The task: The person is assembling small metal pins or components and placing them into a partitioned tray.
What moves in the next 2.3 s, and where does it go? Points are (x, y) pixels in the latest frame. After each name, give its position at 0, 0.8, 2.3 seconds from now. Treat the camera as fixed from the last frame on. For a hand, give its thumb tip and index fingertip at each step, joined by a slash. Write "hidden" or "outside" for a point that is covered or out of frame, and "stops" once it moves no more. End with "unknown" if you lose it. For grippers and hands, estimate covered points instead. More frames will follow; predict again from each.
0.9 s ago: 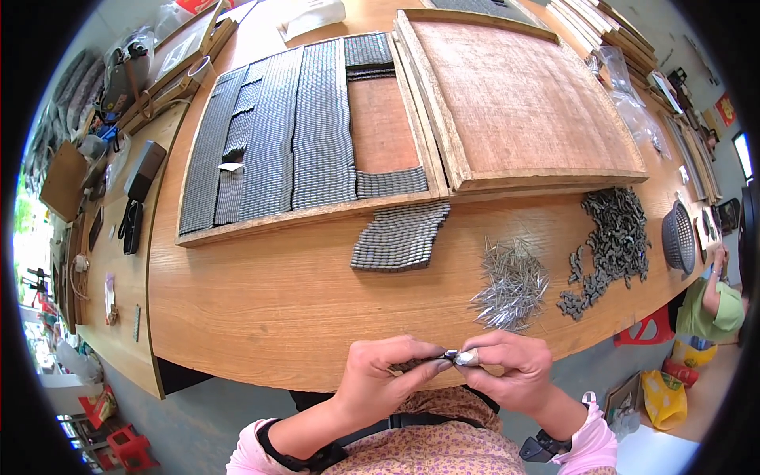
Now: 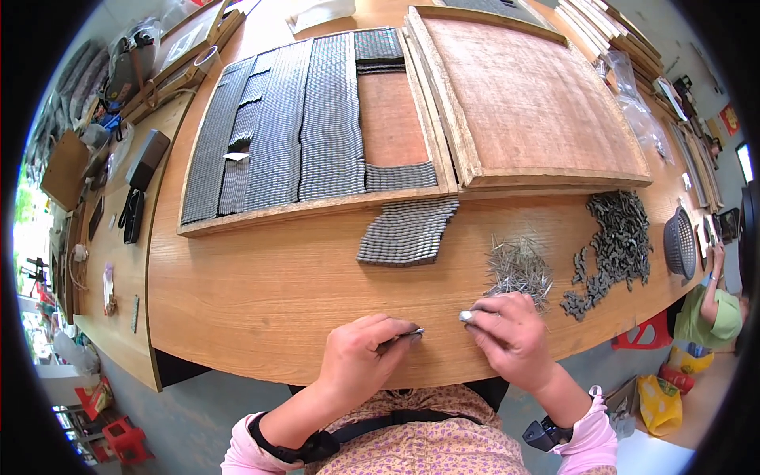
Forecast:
small dark metal link assembly: (404, 337) (419, 338) (423, 340)
right hand: (470, 331)/(472, 319) (454, 389)/(452, 378) (435, 353)/(432, 340)

